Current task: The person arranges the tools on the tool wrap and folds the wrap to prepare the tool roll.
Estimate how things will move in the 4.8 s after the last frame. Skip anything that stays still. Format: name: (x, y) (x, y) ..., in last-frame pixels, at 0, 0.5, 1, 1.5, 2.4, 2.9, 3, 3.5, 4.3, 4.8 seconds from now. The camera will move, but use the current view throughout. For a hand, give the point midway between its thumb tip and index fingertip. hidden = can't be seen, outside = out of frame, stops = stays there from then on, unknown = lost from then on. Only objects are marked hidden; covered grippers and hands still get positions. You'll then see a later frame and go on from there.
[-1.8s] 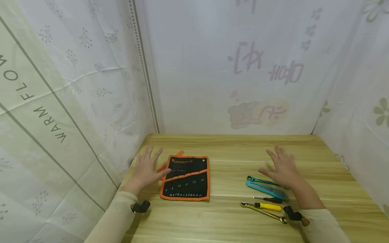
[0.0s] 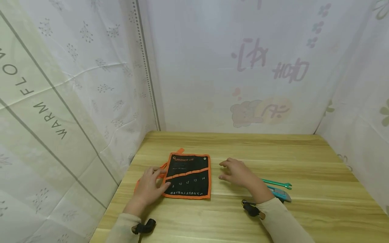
black and orange tool wrap: (188, 176) (188, 176) (188, 176) (189, 176) (189, 178) (192, 179) (192, 179) (193, 181) stops
left hand: (163, 179) (161, 183) (161, 187) (160, 187) (161, 186) (163, 182) (163, 181) (166, 177) (167, 174) (170, 188)
right hand: (215, 172) (207, 175) (205, 173) (203, 172) (207, 176) (209, 183) (209, 184) (209, 189) (208, 186) (214, 178)

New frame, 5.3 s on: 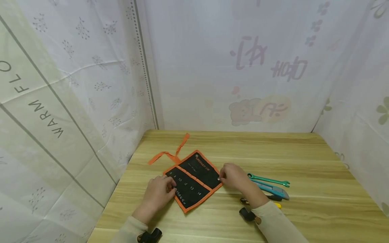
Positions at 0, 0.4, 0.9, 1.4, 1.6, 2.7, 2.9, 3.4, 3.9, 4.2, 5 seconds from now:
left hand: (170, 190) (169, 187) (169, 183) (168, 181) (168, 180) (178, 186) (182, 189) (190, 198) (194, 201) stops
right hand: (216, 182) (217, 187) (215, 193) (213, 198) (212, 200) (218, 192) (223, 187) (236, 180) (249, 176) (257, 174) (275, 176)

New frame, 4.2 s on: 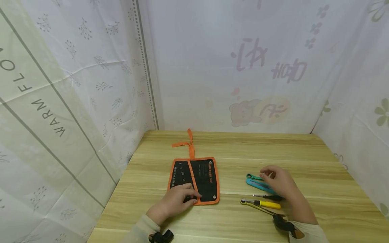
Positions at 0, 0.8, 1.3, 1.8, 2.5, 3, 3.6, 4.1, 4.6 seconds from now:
green wrench: (258, 178) (258, 178) (258, 178) (269, 182) (270, 181) (272, 179) stops
right hand: (257, 174) (274, 176) (275, 181) (276, 183) (277, 184) (276, 183) (274, 181) stops

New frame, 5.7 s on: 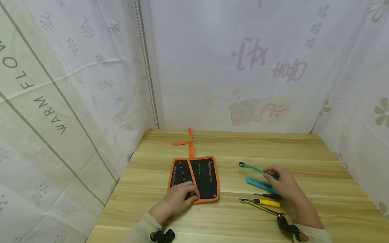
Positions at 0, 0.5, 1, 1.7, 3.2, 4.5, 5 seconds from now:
green wrench: (259, 170) (250, 173) (242, 177) (230, 188) (218, 198) (221, 199) (217, 199)
right hand: (259, 174) (251, 177) (243, 181) (231, 189) (220, 199) (228, 204) (226, 203)

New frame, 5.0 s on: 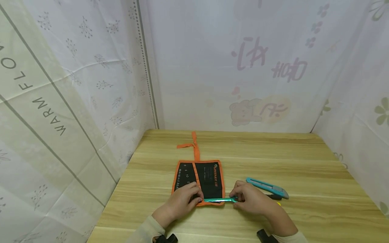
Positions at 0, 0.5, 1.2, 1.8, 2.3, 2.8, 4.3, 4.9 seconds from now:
green wrench: (217, 200) (213, 200) (210, 198) (209, 199) (209, 200) stops
right hand: (226, 204) (222, 205) (218, 199) (215, 200) (210, 203) (208, 203) (210, 204) (219, 194)

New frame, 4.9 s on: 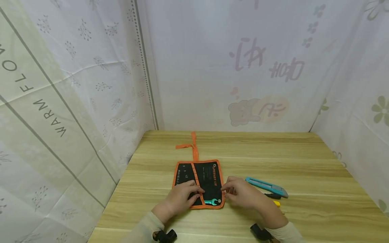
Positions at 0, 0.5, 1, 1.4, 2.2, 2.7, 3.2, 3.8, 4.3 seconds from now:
right hand: (219, 194) (234, 184) (247, 181) (254, 179) (266, 181) (268, 185) stops

